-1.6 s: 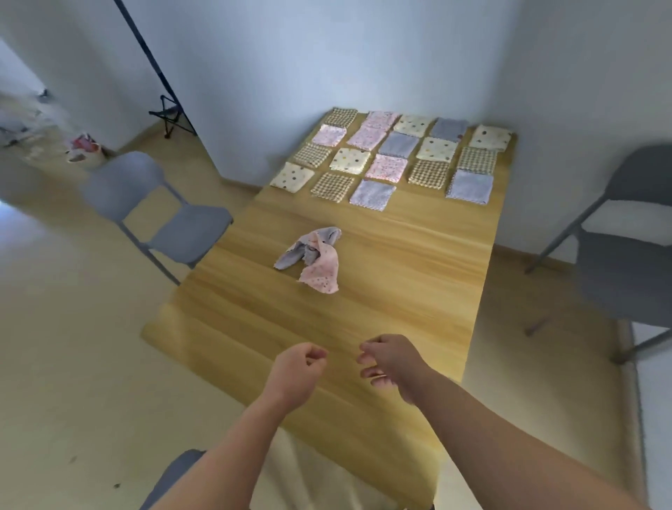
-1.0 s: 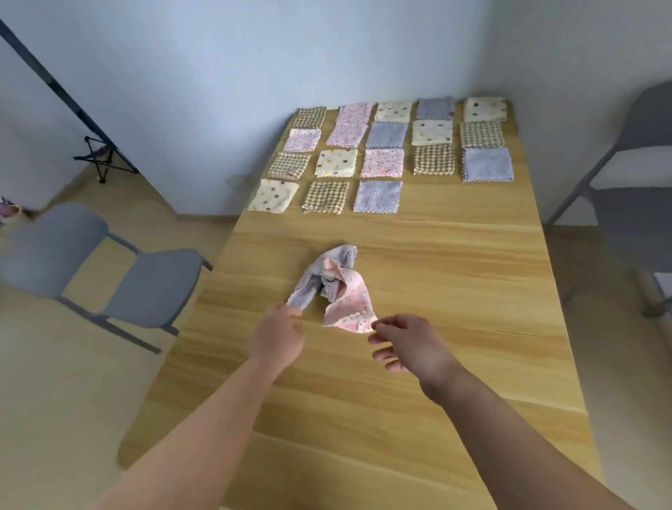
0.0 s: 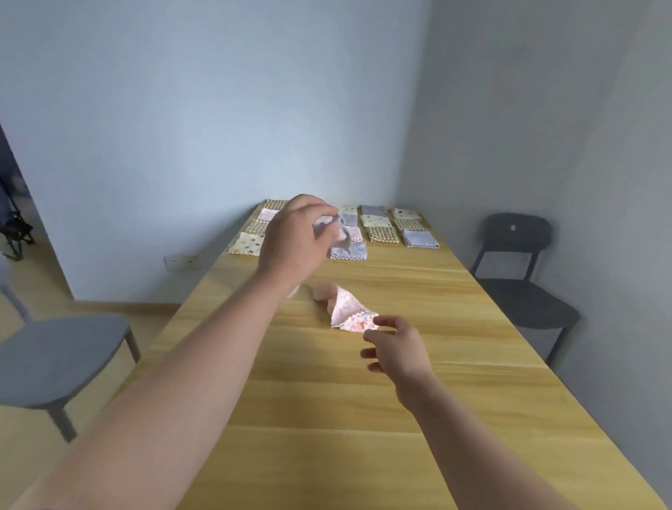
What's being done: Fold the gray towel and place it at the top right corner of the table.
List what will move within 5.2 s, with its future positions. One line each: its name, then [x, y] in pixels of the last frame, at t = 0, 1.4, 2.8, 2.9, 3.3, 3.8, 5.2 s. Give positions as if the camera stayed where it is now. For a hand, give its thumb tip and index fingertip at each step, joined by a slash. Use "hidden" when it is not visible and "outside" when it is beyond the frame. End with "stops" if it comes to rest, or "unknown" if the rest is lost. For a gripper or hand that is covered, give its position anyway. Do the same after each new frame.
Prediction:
gray patterned towel: [331, 229] [390, 307] [383, 374] [370, 385] [370, 372] [367, 386] [367, 390]
left hand: [333, 219]/[335, 211] [344, 294]/[349, 296] [337, 297]/[331, 292] [336, 308]/[330, 301] [330, 313]/[330, 310] [297, 388]/[317, 383] [335, 407]/[333, 412]
right hand: [369, 334]/[372, 321] [450, 248]/[448, 257] [445, 303]/[447, 312] [442, 324]/[442, 327] [440, 337]/[438, 336] [439, 417]/[430, 410] [415, 424]/[410, 423]

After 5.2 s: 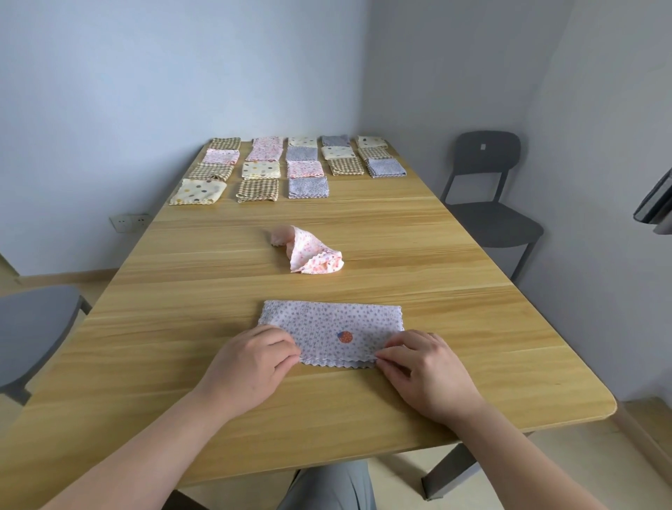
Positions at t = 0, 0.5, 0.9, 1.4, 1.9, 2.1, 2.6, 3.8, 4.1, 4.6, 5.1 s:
gray patterned towel: [332, 332] [331, 333] [335, 334] [335, 334] [342, 333] [344, 329] [324, 335] [312, 340] stops
left hand: [296, 355]/[297, 359] [300, 362]/[302, 359] [323, 318]/[329, 285] [313, 324]/[300, 294] [358, 343]/[331, 296] [371, 357]/[330, 297] [402, 361]/[349, 303] [276, 319]/[286, 308] [269, 319]/[285, 305] [286, 300]/[292, 286] [307, 340]/[308, 306]
right hand: [381, 359]/[378, 358] [384, 365]/[389, 368] [348, 324]/[341, 296] [366, 327]/[375, 302] [387, 319]/[390, 312] [385, 297]/[392, 288] [369, 279]/[370, 280] [306, 318]/[293, 305] [297, 321]/[287, 307] [333, 307]/[326, 299] [334, 329]/[330, 312]

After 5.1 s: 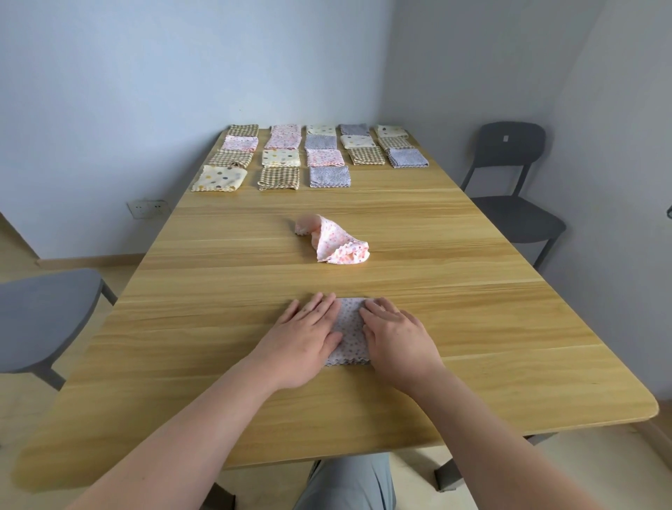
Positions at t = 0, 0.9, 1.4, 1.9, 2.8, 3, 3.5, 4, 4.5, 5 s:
gray patterned towel: [350, 331] [354, 324] [355, 324] [352, 323] [362, 329] [362, 335] [349, 337] [475, 218] outside outside
left hand: [339, 330]/[337, 296] [365, 344]/[361, 349] [364, 330]/[361, 342] [365, 348]/[368, 327] [371, 317]/[372, 327] [378, 319]/[381, 334] [367, 304]/[387, 310] [480, 189]/[493, 177] outside outside
right hand: [366, 320]/[359, 304] [390, 364]/[398, 345] [368, 373]/[371, 356] [381, 372]/[395, 367] [387, 362]/[391, 371] [393, 355]/[399, 374] [386, 335]/[395, 327] [518, 213]/[515, 220] outside outside

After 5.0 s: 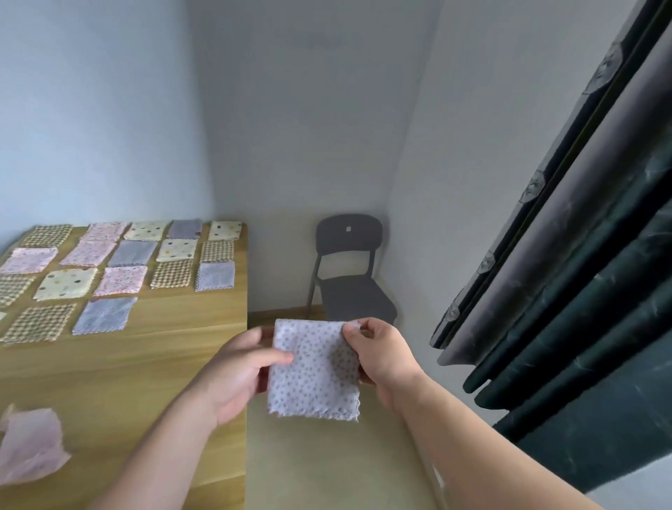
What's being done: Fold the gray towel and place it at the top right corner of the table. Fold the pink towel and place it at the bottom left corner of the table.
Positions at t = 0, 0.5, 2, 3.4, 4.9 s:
gray patterned towel: [314, 369] [299, 291] [164, 306] stops
left hand: [292, 360]/[295, 341] [287, 275]/[281, 273] [141, 311]/[153, 302] outside outside
right hand: [346, 321]/[342, 332] [324, 285]/[326, 268] [183, 292]/[176, 292] outside outside

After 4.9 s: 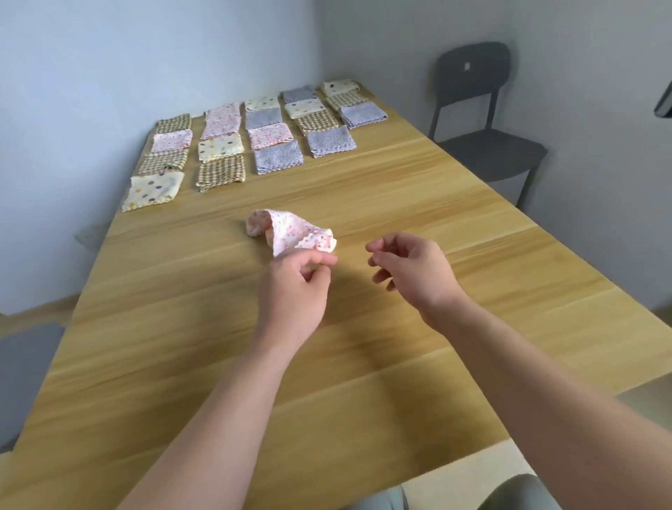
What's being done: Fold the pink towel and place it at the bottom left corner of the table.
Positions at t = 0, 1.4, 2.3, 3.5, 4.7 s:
pink speckled towel: [293, 232] [292, 241] [293, 247] [298, 309] [310, 293]
left hand: [322, 270]/[339, 263] [284, 272]/[293, 247] [226, 196]/[240, 188] [228, 360]/[236, 353] [241, 285]/[244, 278]
right hand: [381, 257]/[369, 253] [334, 250]/[330, 233] [329, 236]/[343, 230] [375, 323]/[365, 329] [350, 265]/[353, 254]

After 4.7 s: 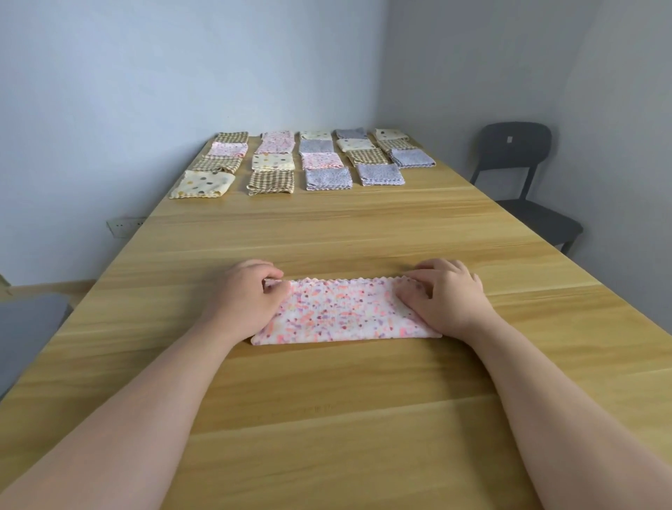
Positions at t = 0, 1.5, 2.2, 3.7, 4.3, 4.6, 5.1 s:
pink speckled towel: [344, 310] [348, 300] [349, 297] [347, 335] [353, 332] stops
left hand: [281, 281]/[284, 277] [279, 273]/[286, 265] [279, 262]/[286, 260] [275, 302]/[276, 316] [316, 300]/[313, 270] [317, 298]/[311, 268] [345, 318]/[350, 283]
right hand: [400, 284]/[401, 275] [417, 261]/[417, 267] [420, 257]/[420, 265] [416, 307]/[409, 304] [356, 304]/[363, 278] [408, 306]/[419, 270] [406, 314]/[395, 291]

